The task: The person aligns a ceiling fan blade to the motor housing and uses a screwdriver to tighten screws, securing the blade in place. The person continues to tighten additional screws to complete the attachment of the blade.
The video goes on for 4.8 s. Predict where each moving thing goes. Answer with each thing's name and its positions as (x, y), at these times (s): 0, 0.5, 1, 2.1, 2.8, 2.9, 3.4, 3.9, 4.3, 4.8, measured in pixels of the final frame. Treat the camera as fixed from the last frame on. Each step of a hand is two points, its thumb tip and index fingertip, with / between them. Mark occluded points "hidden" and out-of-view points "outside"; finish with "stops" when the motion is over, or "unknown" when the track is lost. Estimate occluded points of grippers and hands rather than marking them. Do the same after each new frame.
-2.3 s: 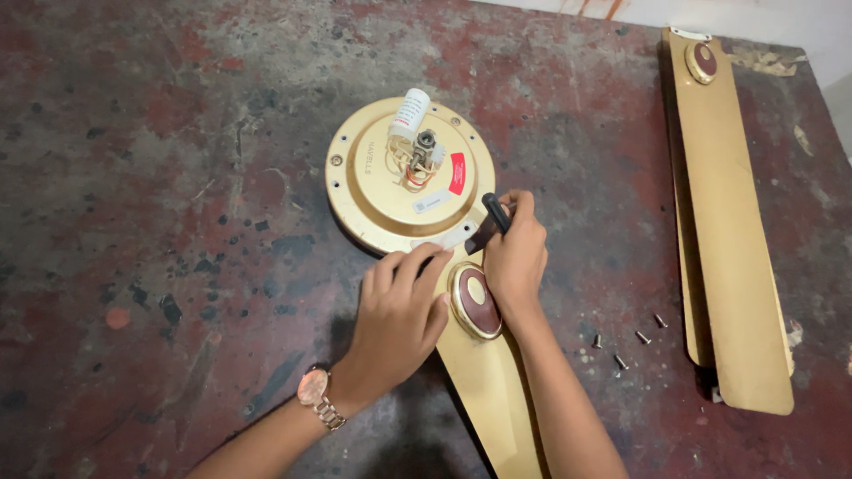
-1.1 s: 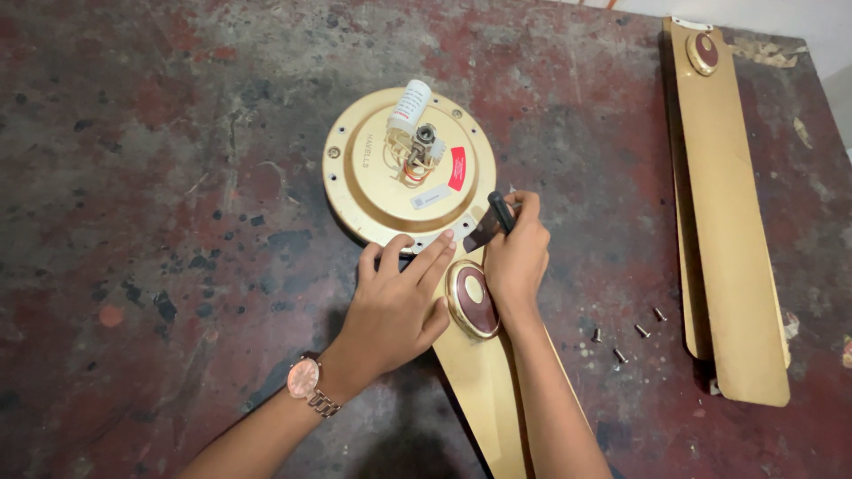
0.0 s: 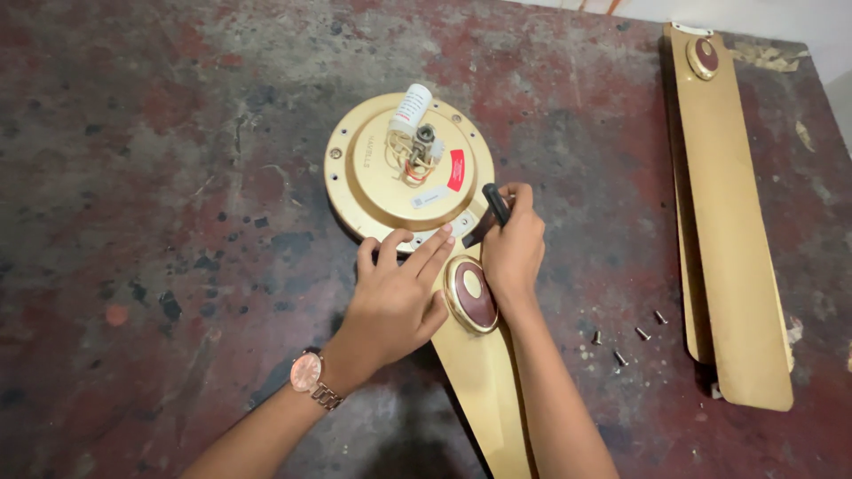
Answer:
left hand: (439, 297)/(447, 242) (437, 299)/(445, 244) (436, 300)/(444, 246) (411, 265)/(423, 238) (372, 220)/(333, 183) stops

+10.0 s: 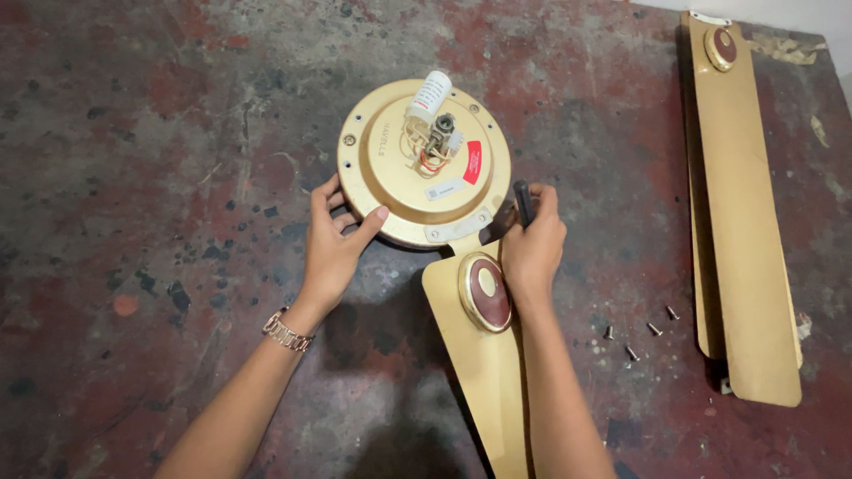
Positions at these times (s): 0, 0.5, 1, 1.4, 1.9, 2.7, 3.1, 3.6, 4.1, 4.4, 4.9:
left hand: (381, 212)/(344, 176) (424, 243)/(421, 212) (436, 259)/(448, 244) (443, 277)/(460, 241) (434, 279)/(460, 239) (433, 281)/(459, 241) (436, 283)/(460, 242) (432, 282)/(458, 241) stops
right hand: (525, 214)/(531, 191) (518, 215)/(525, 195) (511, 216)/(522, 196) (519, 219)/(524, 195) (524, 224)/(523, 198) (522, 225)/(521, 199) (523, 228)/(521, 202) (520, 223)/(522, 198) (520, 223)/(520, 199) (520, 219)/(520, 197) (513, 208)/(514, 193)

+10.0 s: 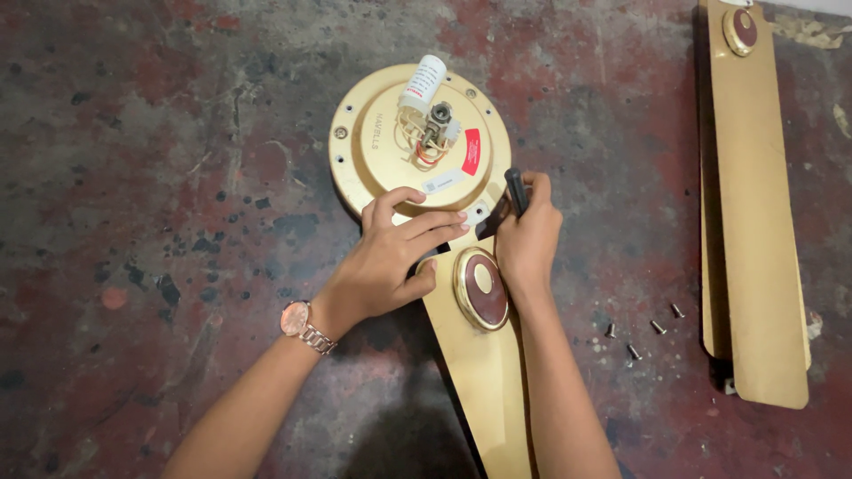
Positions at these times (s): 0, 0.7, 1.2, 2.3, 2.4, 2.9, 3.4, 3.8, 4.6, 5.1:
black-handled screwdriver: (516, 192) (529, 214) (513, 216) (495, 223) (498, 223) (509, 233) (511, 238) (515, 240) (538, 279) (533, 277)
small metal screw: hidden (504, 197) (490, 205) (464, 219) (466, 218) (479, 221) (489, 212) (492, 214) hidden hidden
right hand: (520, 203)/(520, 180) (518, 201)/(519, 187) (517, 231)/(505, 194) (502, 231)/(492, 213) (504, 231)/(492, 211) (512, 233)/(503, 213) (501, 220)/(505, 207) (498, 221)/(504, 208) (536, 282)/(540, 263) (533, 282)/(540, 275)

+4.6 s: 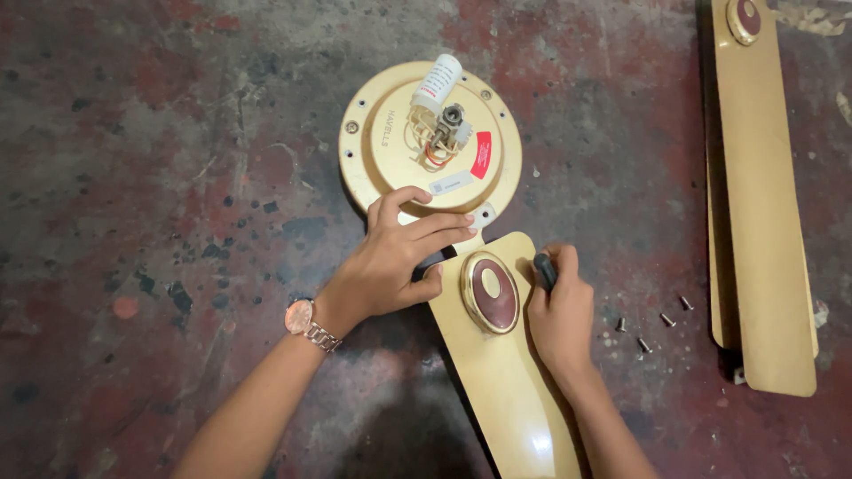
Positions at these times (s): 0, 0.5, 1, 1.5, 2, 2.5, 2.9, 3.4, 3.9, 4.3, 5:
gold fan blade with maroon oval ornament: (503, 358) (503, 362) (499, 359) (497, 357) (495, 355) (496, 347) (495, 347) (494, 346) (495, 345) (493, 344) (494, 355)
black-handled screwdriver: (546, 271) (541, 270) (539, 274) (537, 278) (536, 280) (540, 244) (521, 231) (503, 238) (487, 247) (496, 231) (529, 226)
small metal screw: hidden hidden hidden hidden hidden hidden (495, 211) (481, 212) (476, 215) (478, 211) (486, 215)
right hand: (544, 274)/(548, 255) (541, 274)/(548, 267) (540, 278)/(547, 271) (537, 281)/(544, 272) (535, 282)/(543, 275) (539, 238)/(539, 223) (517, 233)/(504, 199) (507, 236)/(495, 211) (502, 240)/(484, 207) (504, 238)/(491, 210) (518, 224)/(515, 187)

